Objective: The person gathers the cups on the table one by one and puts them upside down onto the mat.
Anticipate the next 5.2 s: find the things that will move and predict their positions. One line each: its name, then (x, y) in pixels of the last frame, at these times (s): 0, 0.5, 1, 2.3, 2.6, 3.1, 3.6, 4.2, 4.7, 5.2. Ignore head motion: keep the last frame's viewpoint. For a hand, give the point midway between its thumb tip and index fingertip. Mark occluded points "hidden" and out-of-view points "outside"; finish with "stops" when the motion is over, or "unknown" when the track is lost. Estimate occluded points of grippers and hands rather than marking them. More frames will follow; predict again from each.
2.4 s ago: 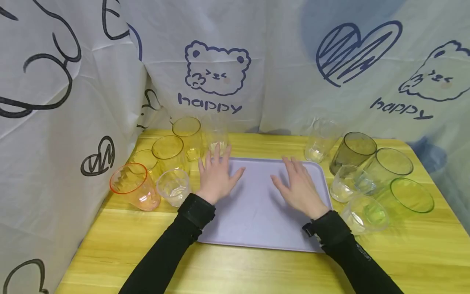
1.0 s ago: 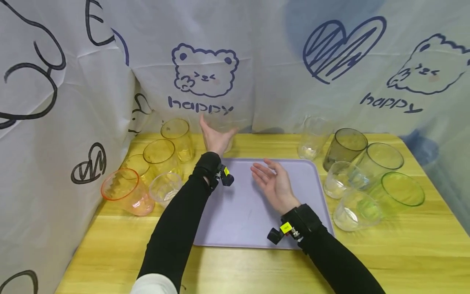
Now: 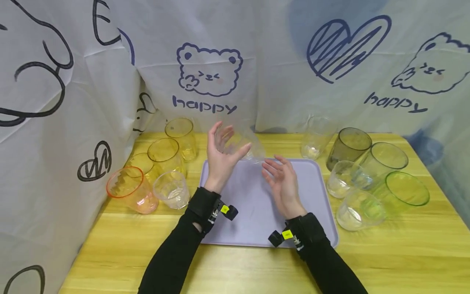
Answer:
tall clear cup: (243, 145) (251, 154) (259, 157) (269, 165) (269, 166) (264, 168) (239, 159) (223, 157) stops
left hand: (234, 134) (233, 150) (241, 152) (260, 167) (260, 167) (258, 168) (238, 161) (224, 160) (222, 158) (217, 151)
right hand: (273, 160) (273, 154) (278, 150) (268, 155) (265, 157) stops

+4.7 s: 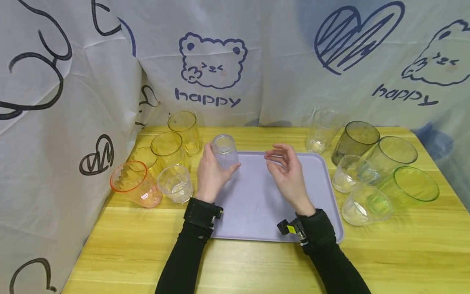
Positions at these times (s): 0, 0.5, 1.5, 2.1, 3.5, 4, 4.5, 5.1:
left hand: (226, 153) (220, 146) (216, 144) (217, 144) (128, 171) (137, 172) (137, 173) (144, 171)
right hand: (268, 154) (269, 153) (268, 153) (264, 157) (200, 169) (194, 174) (197, 176) (215, 175)

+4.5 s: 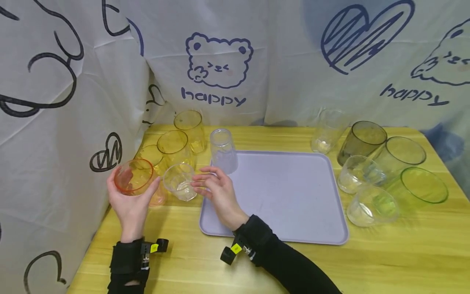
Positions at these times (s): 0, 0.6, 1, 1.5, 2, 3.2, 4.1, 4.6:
tall pink cup: (140, 182) (146, 178) (182, 168) (220, 157) (244, 155) (260, 162) (273, 163) (279, 161)
left hand: (144, 170) (150, 169) (184, 159) (217, 147) (233, 146) (251, 159) (260, 165) (266, 163)
right hand: (202, 175) (219, 174) (241, 175) (260, 174) (268, 157) (282, 153) (287, 150) (288, 146)

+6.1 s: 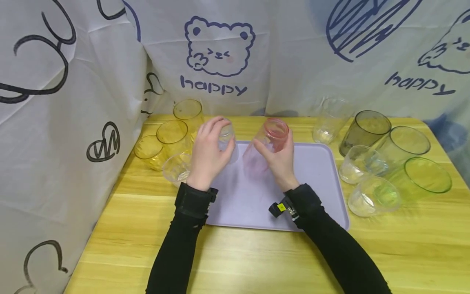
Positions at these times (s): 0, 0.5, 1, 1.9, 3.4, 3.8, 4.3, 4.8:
tall pink cup: (266, 147) (257, 142) (254, 144) stops
left hand: (230, 131) (228, 129) (227, 134) (228, 133) (227, 134) (227, 131) (191, 146) (172, 167)
right hand: (262, 132) (252, 130) (247, 135) (248, 147) (266, 138) (259, 142) (240, 152) (225, 163)

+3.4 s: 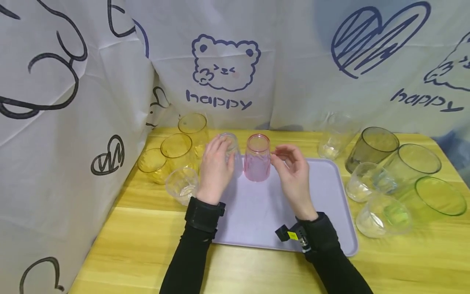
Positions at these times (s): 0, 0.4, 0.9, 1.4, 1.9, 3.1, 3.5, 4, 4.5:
short clear faceted cup: (182, 185) (182, 185) (182, 185) (182, 185) (184, 187) (184, 187) (184, 186) (235, 167) (280, 159)
left hand: (232, 146) (231, 144) (195, 159) (175, 180) (181, 183) (185, 177) (186, 174) (230, 153) (270, 148)
right hand: (271, 152) (264, 156) (244, 165) (229, 176) (224, 182) (227, 189) (240, 178) (270, 167) (302, 158)

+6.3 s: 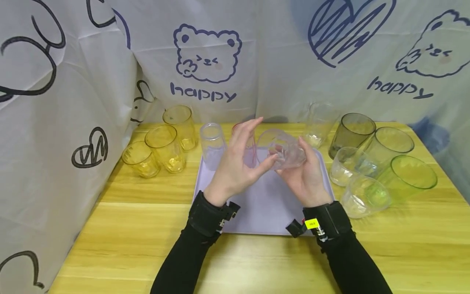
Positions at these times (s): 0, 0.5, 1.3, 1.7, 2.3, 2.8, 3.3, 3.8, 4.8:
short clear faceted cup: (282, 150) (285, 150) (278, 148) (271, 153) (273, 157) (273, 154) stops
left hand: (266, 139) (249, 137) (239, 142) stops
right hand: (287, 136) (290, 137) (270, 137) (264, 142) (274, 147) (273, 152) (273, 152) (275, 142) (261, 135)

